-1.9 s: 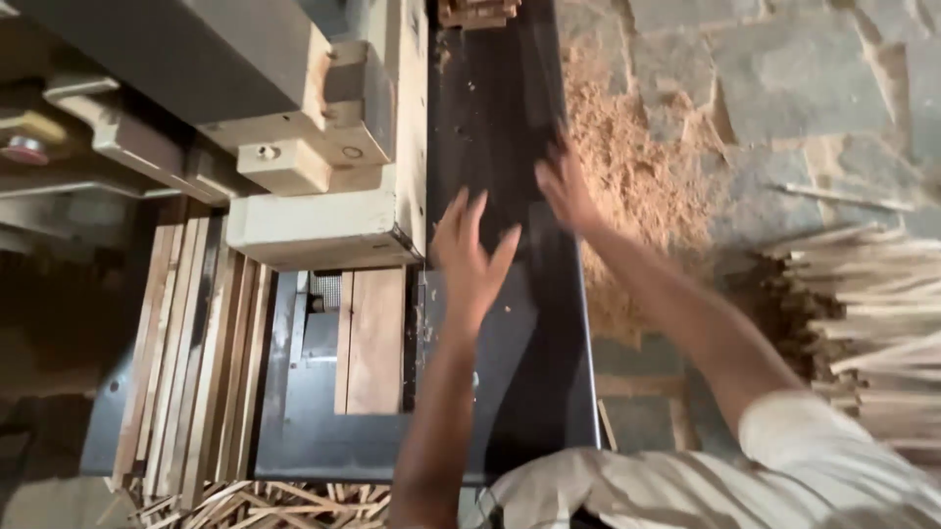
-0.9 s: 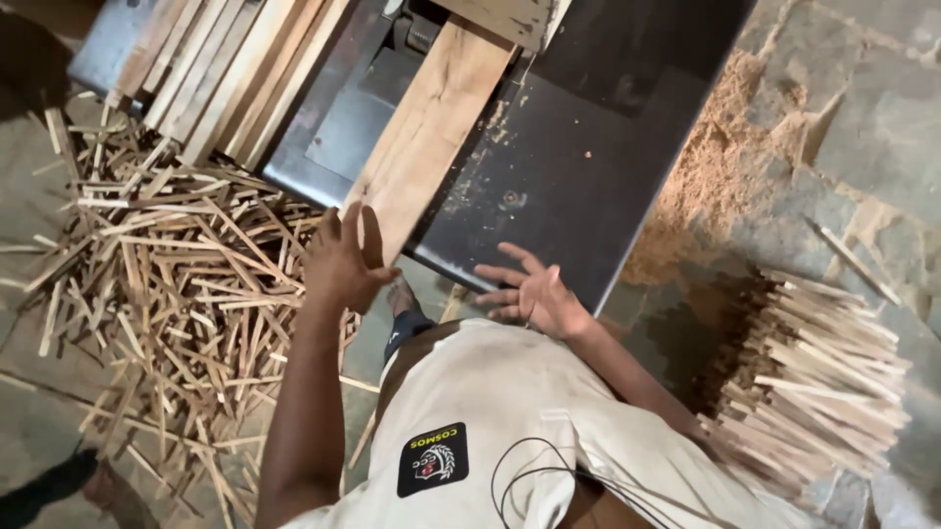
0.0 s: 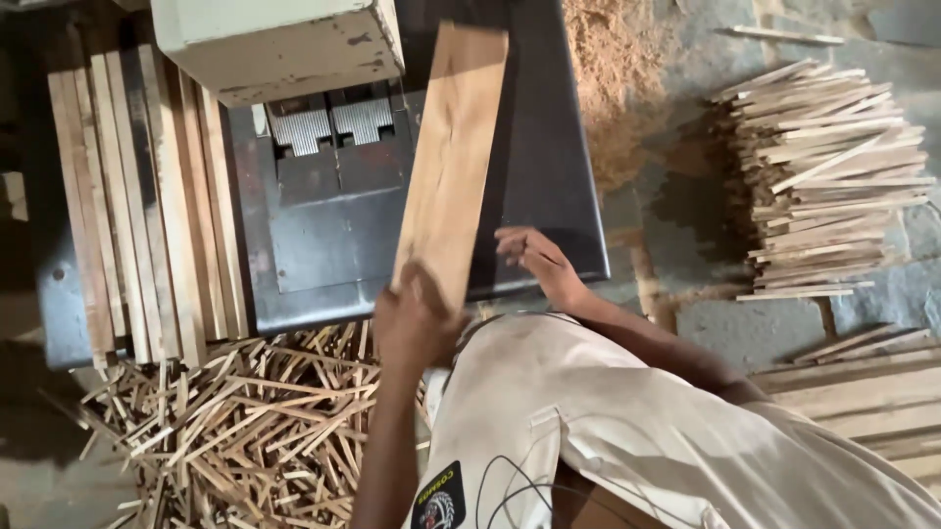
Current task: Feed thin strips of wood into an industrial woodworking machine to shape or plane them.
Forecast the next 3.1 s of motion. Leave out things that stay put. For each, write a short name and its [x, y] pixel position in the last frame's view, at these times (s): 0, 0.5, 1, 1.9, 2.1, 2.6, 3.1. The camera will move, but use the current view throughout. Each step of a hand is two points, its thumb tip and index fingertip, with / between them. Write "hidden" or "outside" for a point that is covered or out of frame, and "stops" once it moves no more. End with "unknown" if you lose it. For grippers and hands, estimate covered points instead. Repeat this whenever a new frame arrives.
wide wooden plank: [453, 176] [479, 140] [500, 120] [547, 101] [549, 117] [547, 109] [536, 111]
thin wood strip: [421, 176] [393, 156] [278, 266] [10, 209] [24, 226] [56, 238] [56, 238]
left hand: [461, 322]/[411, 267] [421, 306]/[389, 285] [363, 412]/[348, 400] [153, 264]/[141, 260] [151, 267]/[139, 259] [130, 266]/[124, 264] [438, 261]/[426, 242]
right hand: [520, 255]/[505, 248] [457, 252]/[456, 188] [484, 226]/[479, 204] [527, 201]/[553, 154] [534, 207]/[560, 161] [532, 201]/[556, 156] [524, 206]/[543, 155]

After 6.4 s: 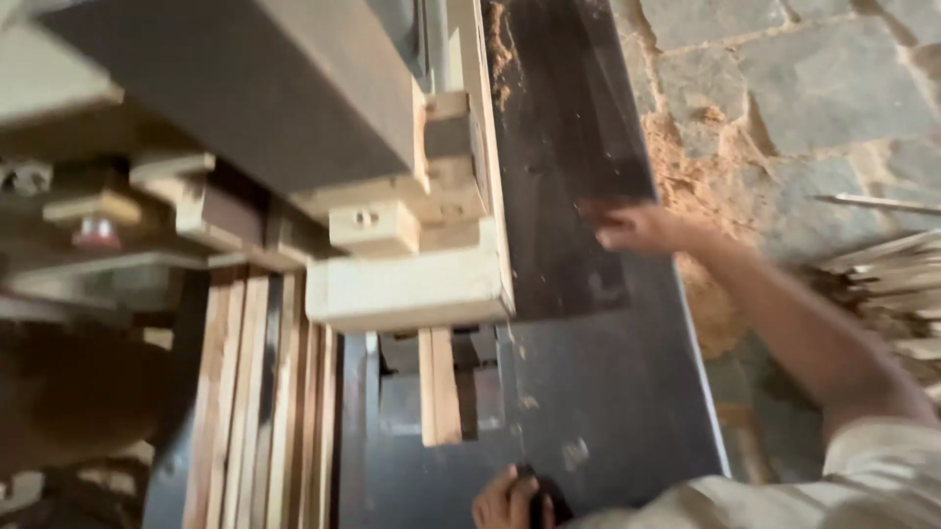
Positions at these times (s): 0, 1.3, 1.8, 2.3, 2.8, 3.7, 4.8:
thin wood strip: [428, 360] [411, 378] [491, 450] [556, 347] [534, 328] [462, 314] [467, 355]
thin wood strip with dark edge: [445, 360] [429, 376] [507, 448] [619, 378] [627, 316] [596, 255] hidden
pale thin wood strip: hidden hidden hidden hidden [466, 451] [466, 451] [421, 422]
left hand: [539, 493]/[529, 482] outside outside outside/[515, 504] outside/[524, 507] [465, 513]/[445, 503] [451, 506]/[428, 489]
right hand: [604, 241]/[591, 214] [633, 427]/[630, 416] [612, 448]/[599, 420] [621, 433]/[611, 399] [642, 353]/[669, 311] [649, 403]/[632, 390] [518, 268]/[520, 232]

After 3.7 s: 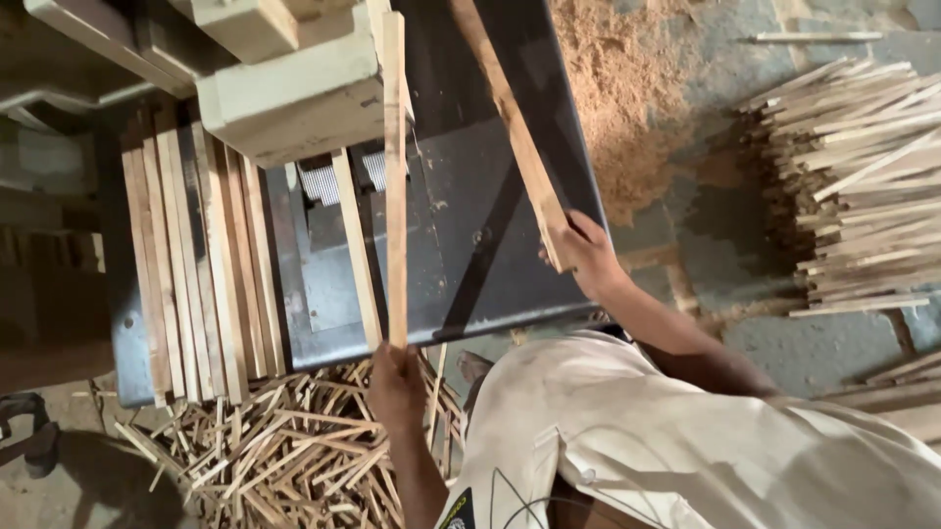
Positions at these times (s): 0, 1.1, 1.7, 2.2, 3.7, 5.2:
thin wood strip: [396, 191] [409, 236] [524, 230] [512, 223] [579, 136] [561, 153]
pale thin wood strip: [354, 235] [346, 245] [524, 221] [513, 235] [572, 183] [569, 151]
thin wood strip with bark edge: hidden hidden [336, 176] [336, 176] [334, 252] [405, 200]
thin wood strip: hidden hidden [350, 173] [350, 173] [330, 258] [407, 202]
left hand: [411, 351]/[393, 346] [403, 357]/[382, 347] [467, 379]/[465, 355] [495, 360]/[473, 357] [385, 335]/[349, 331] [445, 291]/[409, 278]
right hand: [559, 226]/[548, 225] [437, 133]/[436, 102] [554, 235]/[563, 206] [524, 251]/[539, 214] [585, 119]/[576, 85] [560, 132]/[560, 104]

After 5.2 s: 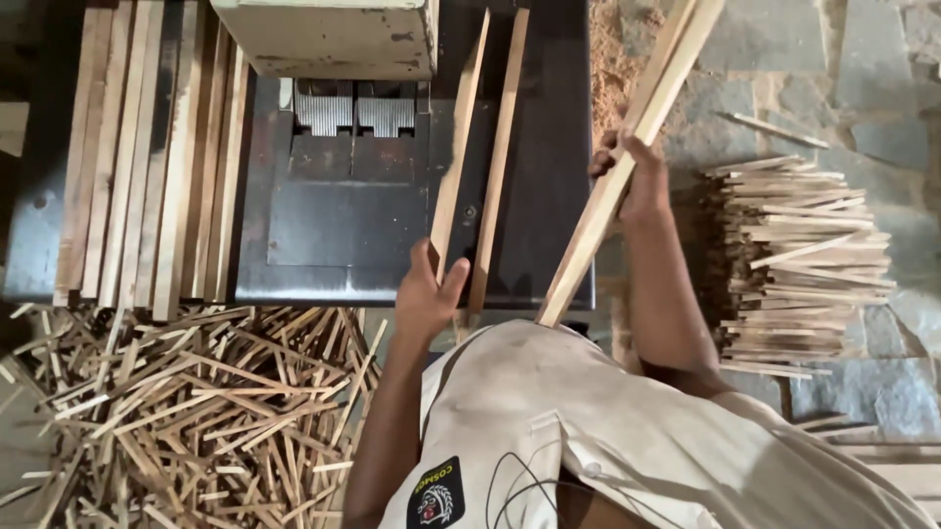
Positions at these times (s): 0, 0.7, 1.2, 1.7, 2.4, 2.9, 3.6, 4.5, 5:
thin wood strip: [617, 154] [459, 149] [311, 203] [124, 143] [173, 91] [172, 126] hidden hidden hidden
pale thin wood strip: [635, 154] [481, 141] [327, 191] [133, 150] [165, 70] [163, 115] hidden hidden hidden
thin wood strip with bark edge: [459, 154] [471, 150] [320, 200] [118, 152] [197, 98] [187, 139] hidden hidden hidden
thin wood strip: [498, 165] [498, 165] [498, 165] [498, 165] [572, 128] [596, 117] [625, 77] [629, 98] [595, 107]
wooden plank: hidden hidden hidden hidden [470, 99] [470, 99] [495, 150] [623, 92] [563, 108]
thin wood strip: hidden hidden hidden hidden [440, 96] [440, 96] [463, 148] [601, 88] [522, 116]
left hand: [462, 262]/[423, 238] [438, 284]/[411, 244] [386, 370]/[361, 345] [190, 291]/[132, 273] [220, 197]/[173, 150] [434, 190]/[393, 145] [452, 285]/[419, 250] [569, 253]/[548, 203] [505, 250]/[493, 220]
right hand: [622, 134]/[623, 106] [451, 176]/[442, 132] [336, 285]/[317, 278] [457, 238]/[465, 198] [556, 243]/[569, 204] [583, 219]/[584, 185] [586, 201]/[608, 158] [560, 213]/[611, 166] [561, 189]/[588, 153]

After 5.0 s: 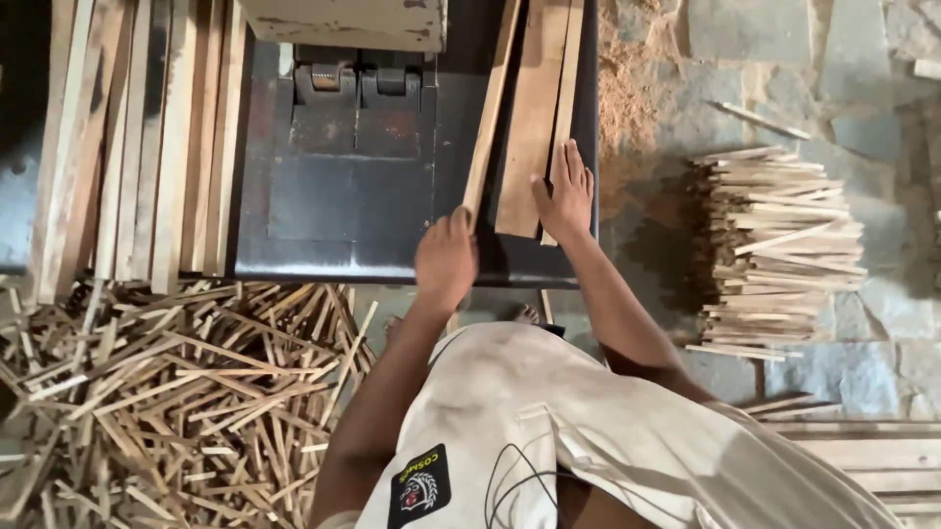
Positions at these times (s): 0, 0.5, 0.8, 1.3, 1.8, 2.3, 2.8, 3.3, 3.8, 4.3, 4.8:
thin wood strip: [568, 96] [560, 107] [598, 90] stops
wooden plank: [535, 96] [530, 106] [569, 92] stops
thin wood strip: [491, 103] [454, 171] [335, 242] [130, 159] [154, 131] [154, 131] hidden hidden hidden hidden hidden
reddish thin wood strip: hidden hidden [229, 173] [229, 173] [229, 173] [380, 137] [339, 243] [152, 113] [161, 136] [168, 191] [168, 191]
short pointed wood sliver: hidden hidden hidden [386, 100] [386, 100] [386, 100] [386, 100] [386, 100] [386, 100] [416, 89] [417, 209]
left hand: [475, 239]/[463, 208] [431, 291]/[420, 280] [305, 402]/[305, 398] [151, 285]/[84, 269] [165, 224]/[103, 219] [405, 179]/[337, 153] [351, 345]/[332, 336] [189, 237]/[160, 226] [159, 188]/[143, 184] [438, 136]/[397, 103] [430, 265]/[416, 256]
right hand: [533, 178]/[562, 143] [501, 174]/[544, 121] [521, 171]/[556, 124] [532, 177]/[564, 133] [535, 176]/[569, 136] [529, 168]/[569, 118] [517, 166]/[560, 122] [531, 164]/[566, 121] [542, 165]/[575, 124] [550, 163]/[580, 121] [540, 153]/[569, 110]

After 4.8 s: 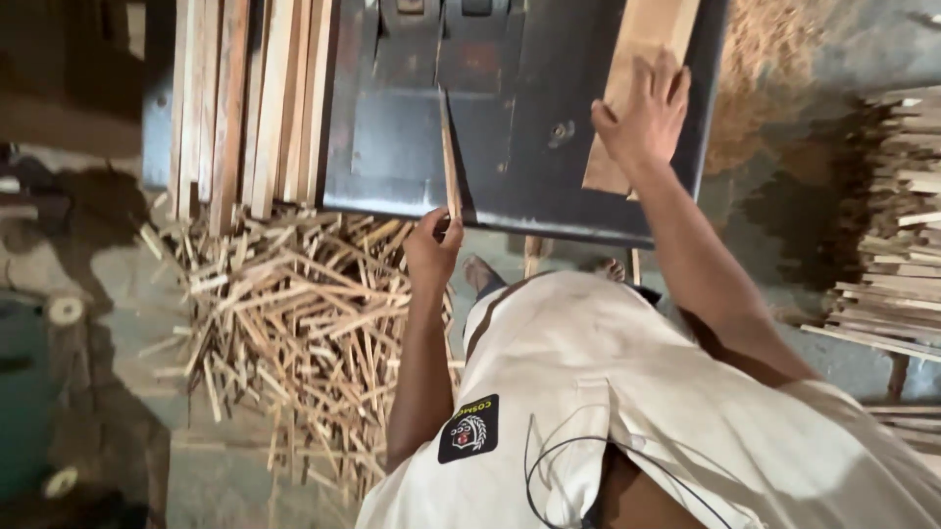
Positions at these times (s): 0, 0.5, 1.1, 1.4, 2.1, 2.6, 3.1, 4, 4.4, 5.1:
reddish thin wood strip: [231, 88] [231, 88] [231, 88] [231, 88] [214, 113] [236, 114] [231, 81] [231, 81] [231, 81] hidden
short pointed wood sliver: [450, 159] [421, 153] [419, 333] hidden hidden hidden hidden hidden hidden hidden
thin wood strip with dark knot: hidden hidden hidden [292, 100] [292, 100] [292, 100] [292, 100] [639, 96] [543, 70] [213, 61]
thin wood strip: hidden hidden hidden [289, 105] [289, 105] [289, 105] [289, 105] [582, 120] [596, 81] [596, 81]
left hand: [459, 219]/[447, 207] [446, 230]/[442, 211] [423, 332]/[416, 335] [434, 336]/[423, 334] [229, 203]/[206, 196] [223, 210]/[234, 209] [417, 208]/[366, 170] [509, 253]/[493, 235] [474, 226]/[456, 206] [256, 155]/[251, 157]
right hand: [599, 108]/[642, 57] [610, 102]/[653, 51] [611, 103]/[653, 53] [610, 101]/[650, 50] [614, 108]/[652, 59] [612, 112]/[646, 63] [607, 112]/[645, 67] [618, 122]/[668, 70] [618, 112]/[651, 73] [645, 111]/[665, 74]

